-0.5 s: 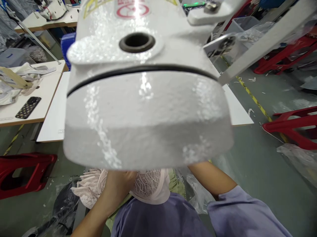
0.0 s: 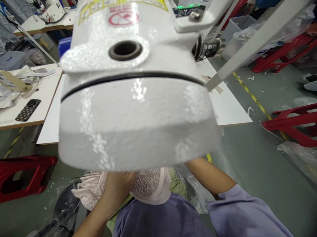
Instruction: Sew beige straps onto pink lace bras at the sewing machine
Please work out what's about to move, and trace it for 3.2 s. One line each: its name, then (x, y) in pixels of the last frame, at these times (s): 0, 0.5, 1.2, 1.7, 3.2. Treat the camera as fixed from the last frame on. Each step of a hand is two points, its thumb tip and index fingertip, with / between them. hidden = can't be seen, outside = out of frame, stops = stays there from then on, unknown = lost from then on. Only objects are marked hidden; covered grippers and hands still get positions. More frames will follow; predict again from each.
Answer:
pink lace bra: (150, 184) (151, 173) (152, 166) (165, 183) (164, 191)
left hand: (137, 156)/(142, 150) (132, 157)/(136, 152) (133, 159)/(132, 154) (156, 175)/(156, 176) (151, 170)/(155, 189)

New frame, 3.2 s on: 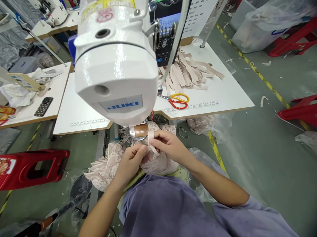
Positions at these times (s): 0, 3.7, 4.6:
pink lace bra: (158, 160) (146, 143) (160, 161)
left hand: (147, 145)/(150, 160) (131, 135)/(131, 137) (151, 153)/(154, 155)

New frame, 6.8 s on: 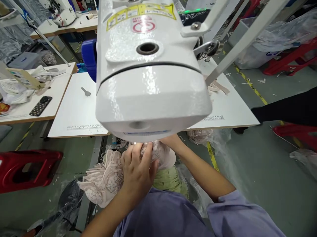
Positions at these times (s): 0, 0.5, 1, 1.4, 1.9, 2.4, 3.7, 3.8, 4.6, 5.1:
pink lace bra: (159, 155) (160, 155) (161, 154) (152, 155) (150, 158) (150, 158) (165, 186) (165, 187) (149, 190) (159, 174)
beige strap: hidden hidden hidden hidden hidden hidden (158, 172) (157, 172) (74, 156) (92, 161)
left hand: (151, 158)/(149, 144) (149, 158)/(152, 144) (148, 159)/(148, 145) (129, 146)/(131, 142) (131, 149)/(133, 156) (132, 151)/(133, 158) (153, 168)/(155, 182) (152, 168)/(153, 182) (36, 144)/(35, 149) (74, 144)/(74, 147)

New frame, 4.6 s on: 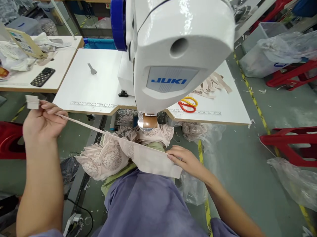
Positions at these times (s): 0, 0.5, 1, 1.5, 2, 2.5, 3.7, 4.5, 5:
pink lace bra: (146, 158) (155, 149) (148, 150) (151, 145) (137, 139) (143, 142) (141, 139) (142, 139) (145, 140)
beige strap: (79, 122) (94, 133) (135, 139) (140, 137) (144, 136) (153, 154) (157, 146) (156, 146) (162, 148)
left hand: (44, 103)/(45, 106) (78, 114)/(78, 116) (136, 138)/(131, 136) (146, 147)/(144, 145) (143, 140)/(144, 139) (150, 153)/(149, 157) (150, 145)/(151, 146) (150, 145)/(150, 148) (153, 147)/(154, 150)
right hand: (168, 156)/(165, 158) (180, 146)/(185, 145) (148, 147)/(146, 145) (157, 137)/(157, 139) (146, 143)/(144, 144) (154, 153)/(155, 150) (153, 145)/(152, 147) (155, 147)/(152, 148) (158, 148)/(161, 147)

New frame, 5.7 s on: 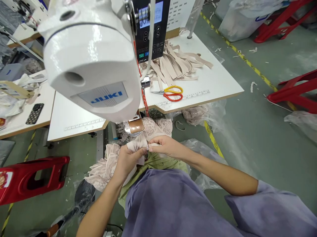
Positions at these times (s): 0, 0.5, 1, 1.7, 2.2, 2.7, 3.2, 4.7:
pink lace bra: (138, 146) (137, 148) (120, 139) (124, 133) (124, 134) (122, 133) (119, 134) (120, 136)
beige strap: (153, 146) (153, 143) (139, 125) (141, 125) (140, 127) (138, 122) (137, 119) (136, 133)
left hand: (148, 148)/(145, 153) (142, 146)/(141, 146) (133, 162)/(121, 137) (133, 143)/(137, 128) (136, 142)/(137, 127) (129, 142)/(136, 129) (131, 144)/(135, 128) (137, 138)/(132, 126)
right hand: (148, 148)/(148, 151) (148, 145)/(148, 147) (141, 132)/(142, 135) (140, 126)/(135, 122) (141, 125)/(138, 125) (145, 125)/(138, 126) (146, 26)/(152, 18) unknown

